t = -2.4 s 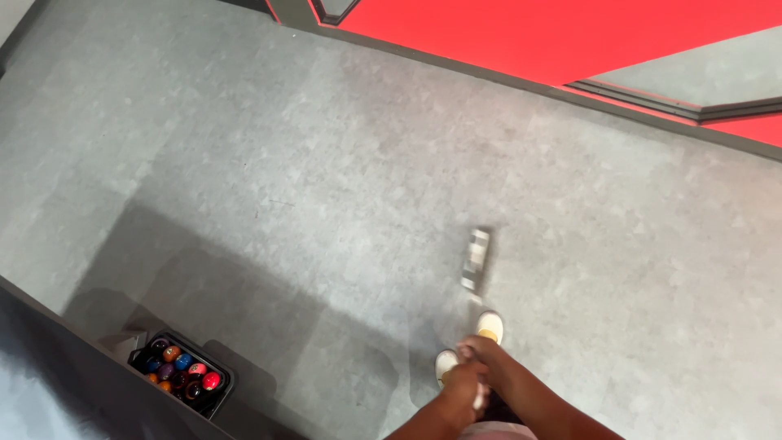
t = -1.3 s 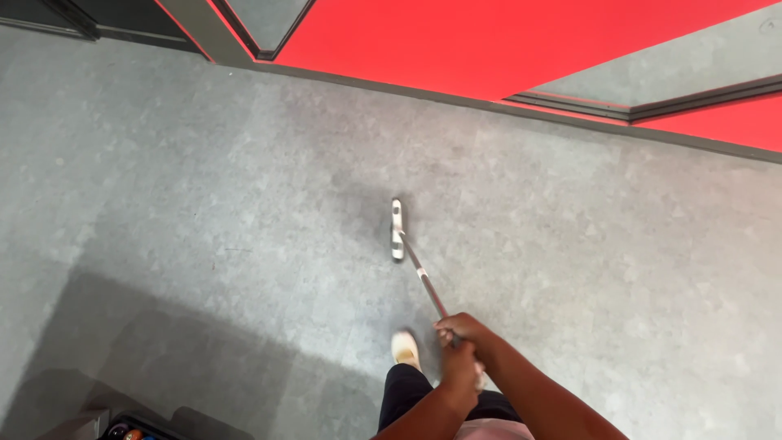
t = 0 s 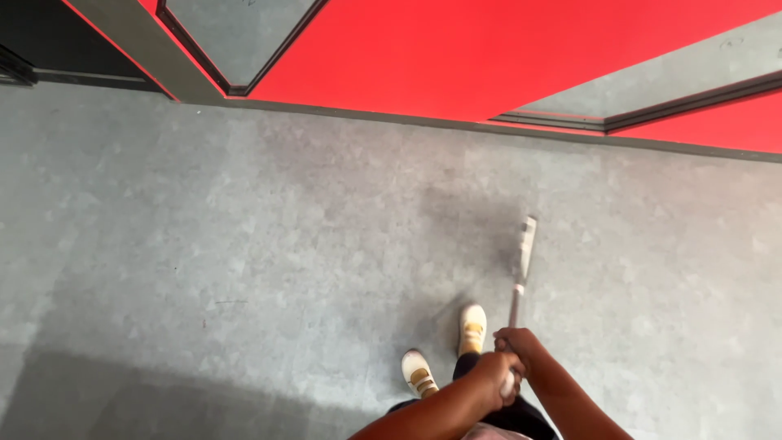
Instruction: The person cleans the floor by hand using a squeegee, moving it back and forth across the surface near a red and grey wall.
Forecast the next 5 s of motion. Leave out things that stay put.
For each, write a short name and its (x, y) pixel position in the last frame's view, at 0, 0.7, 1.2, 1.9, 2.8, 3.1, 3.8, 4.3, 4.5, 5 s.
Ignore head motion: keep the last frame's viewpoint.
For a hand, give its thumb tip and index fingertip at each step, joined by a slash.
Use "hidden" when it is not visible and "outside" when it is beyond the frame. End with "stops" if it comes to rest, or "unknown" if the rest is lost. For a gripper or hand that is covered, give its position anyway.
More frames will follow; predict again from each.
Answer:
long-handled floor squeegee with white head: (519, 288) (497, 239) (472, 235) (507, 204) (448, 227) (437, 199) (431, 183) (549, 163) (473, 152) (490, 164)
left hand: (520, 363)/(517, 367) (546, 325)/(540, 322) (496, 301)/(496, 308) (509, 265)/(504, 271) (465, 281)/(461, 286) (488, 269)/(486, 270) (492, 240)/(492, 243) (540, 214)/(535, 219) (496, 211)/(494, 216) (517, 222)/(514, 224)
right hand: (493, 328)/(497, 337) (504, 299)/(509, 303) (465, 292)/(467, 294) (487, 253)/(492, 257) (441, 271)/(444, 275) (452, 253)/(462, 258) (450, 230)/(459, 231) (518, 206)/(521, 209) (466, 202)/(471, 204) (485, 214)/(490, 217)

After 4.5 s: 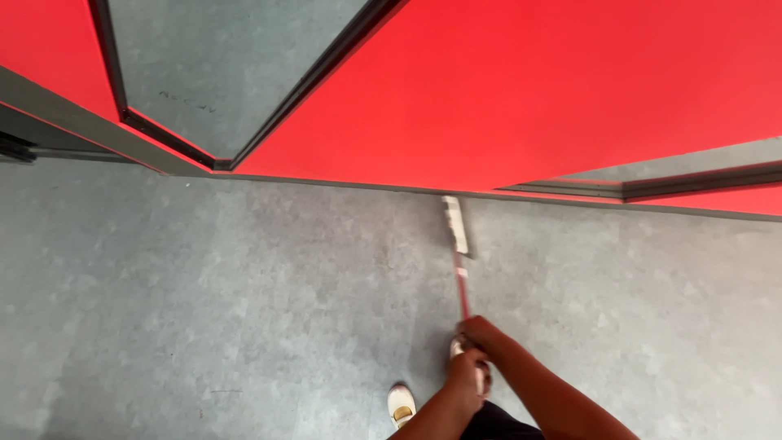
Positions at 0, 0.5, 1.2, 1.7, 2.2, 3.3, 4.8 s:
long-handled floor squeegee with white head: (461, 273) (478, 298) (383, 324) (369, 346) (405, 324) (378, 375) (458, 288)
left hand: (486, 354)/(483, 360) (506, 385)/(503, 388) (452, 399)/(451, 401) (389, 413)/(386, 418) (427, 410)/(424, 410) outside (447, 367)/(442, 371)
right hand: (455, 330)/(459, 336) (475, 352)/(480, 360) (408, 378)/(419, 384) (374, 387)/(377, 395) (406, 374)/(411, 382) (366, 415)/(370, 423) (438, 336)/(440, 342)

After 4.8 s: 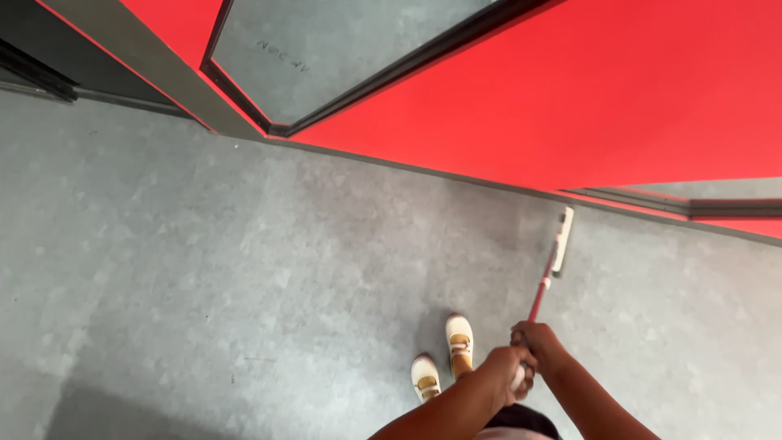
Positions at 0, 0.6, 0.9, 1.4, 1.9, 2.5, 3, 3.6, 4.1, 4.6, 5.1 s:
long-handled floor squeegee with white head: (545, 282) (406, 262) (473, 269) (384, 280) (413, 319) (449, 327) (371, 355) (454, 411) (385, 382) (318, 417) outside
left hand: (534, 360)/(529, 364) (480, 337)/(478, 335) (479, 357)/(472, 361) (448, 365)/(443, 357) (420, 386)/(416, 391) (462, 421)/(459, 426) outside outside outside outside outside
right hand: (511, 328)/(516, 335) (438, 319)/(447, 325) (456, 326)/(460, 333) (410, 335)/(416, 340) (406, 360)/(407, 368) (434, 380)/(440, 389) (385, 409)/(393, 417) outside outside outside outside

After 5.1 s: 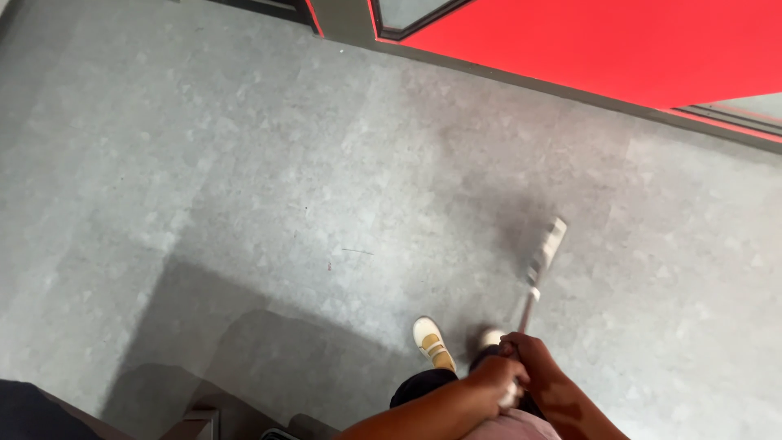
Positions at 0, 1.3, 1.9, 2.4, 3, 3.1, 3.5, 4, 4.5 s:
long-handled floor squeegee with white head: (534, 293) (418, 312) (455, 336) (347, 286) (435, 296) (410, 284) (443, 249) (429, 253) (518, 243)
left hand: (526, 375)/(521, 375) (430, 382)/(425, 387) (431, 411)/(427, 411) (402, 360)/(398, 366) (433, 364)/(432, 365) (423, 356)/(422, 361) (488, 347)/(484, 354) (458, 341)/(452, 344) (490, 323)/(483, 324)
right hand: (502, 338)/(506, 346) (402, 362)/(403, 367) (419, 368)/(422, 384) (364, 334)/(375, 338) (410, 332)/(418, 342) (396, 329)/(405, 338) (448, 311)/(457, 320) (422, 312)/(425, 319) (474, 287)/(477, 296)

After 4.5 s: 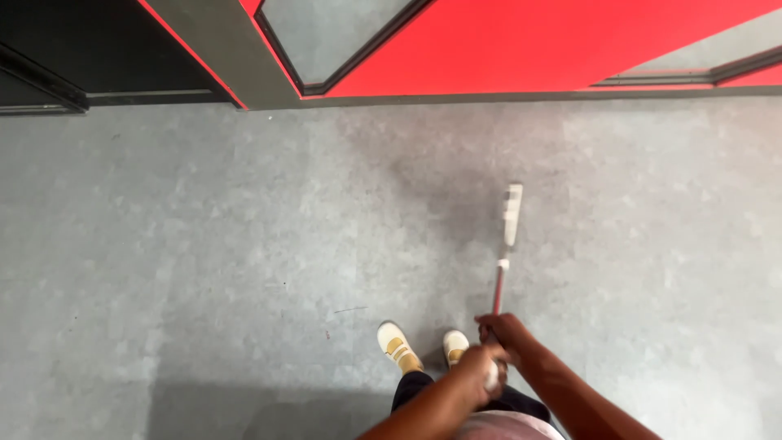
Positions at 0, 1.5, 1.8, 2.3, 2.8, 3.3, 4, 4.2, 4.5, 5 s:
long-handled floor squeegee with white head: (503, 264) (401, 235) (500, 219) (397, 224) (450, 198) (409, 187) (377, 181) (430, 158) (476, 144) (388, 148)
left hand: (506, 354)/(500, 358) (479, 305)/(480, 310) (501, 284)/(496, 289) (469, 280)/(467, 287) (456, 256)/(455, 263) (458, 262)/(461, 270) (430, 232)/(428, 240) (473, 225)/(470, 230) (479, 195)/(476, 201) (457, 203)/(454, 208)
right hand: (478, 319)/(483, 328) (435, 296)/(437, 302) (480, 271)/(484, 277) (426, 275)/(434, 280) (434, 247)/(438, 254) (422, 246)/(432, 249) (393, 227)/(400, 230) (442, 214)/(451, 215) (456, 186)/(462, 189) (417, 198)/(425, 200)

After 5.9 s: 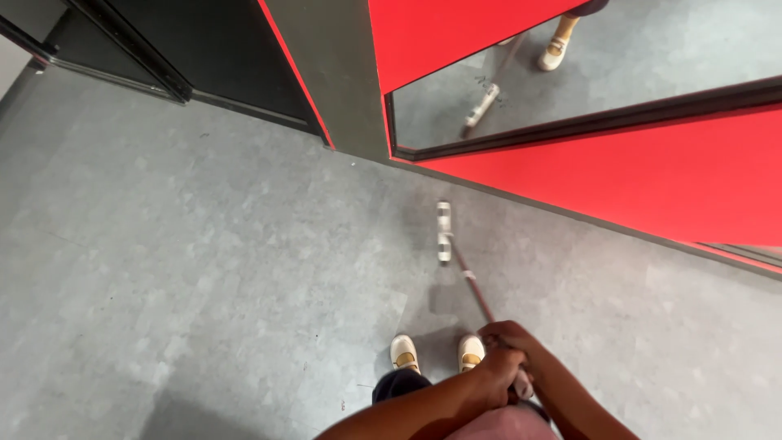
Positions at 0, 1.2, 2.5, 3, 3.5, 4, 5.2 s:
long-handled floor squeegee with white head: (468, 275) (465, 278) (422, 232) (393, 229) (446, 245) (364, 258) (432, 319)
left hand: (523, 357)/(525, 359) (465, 341)/(456, 346) (480, 308)/(480, 313) (448, 288)/(447, 293) (459, 306)/(457, 311) (427, 324)/(422, 328) (420, 365)/(418, 367)
right hand: (483, 329)/(483, 335) (441, 316)/(439, 322) (442, 288)/(447, 294) (413, 282)/(420, 284) (431, 291)/(436, 299) (387, 309)/(393, 315) (404, 343)/(404, 350)

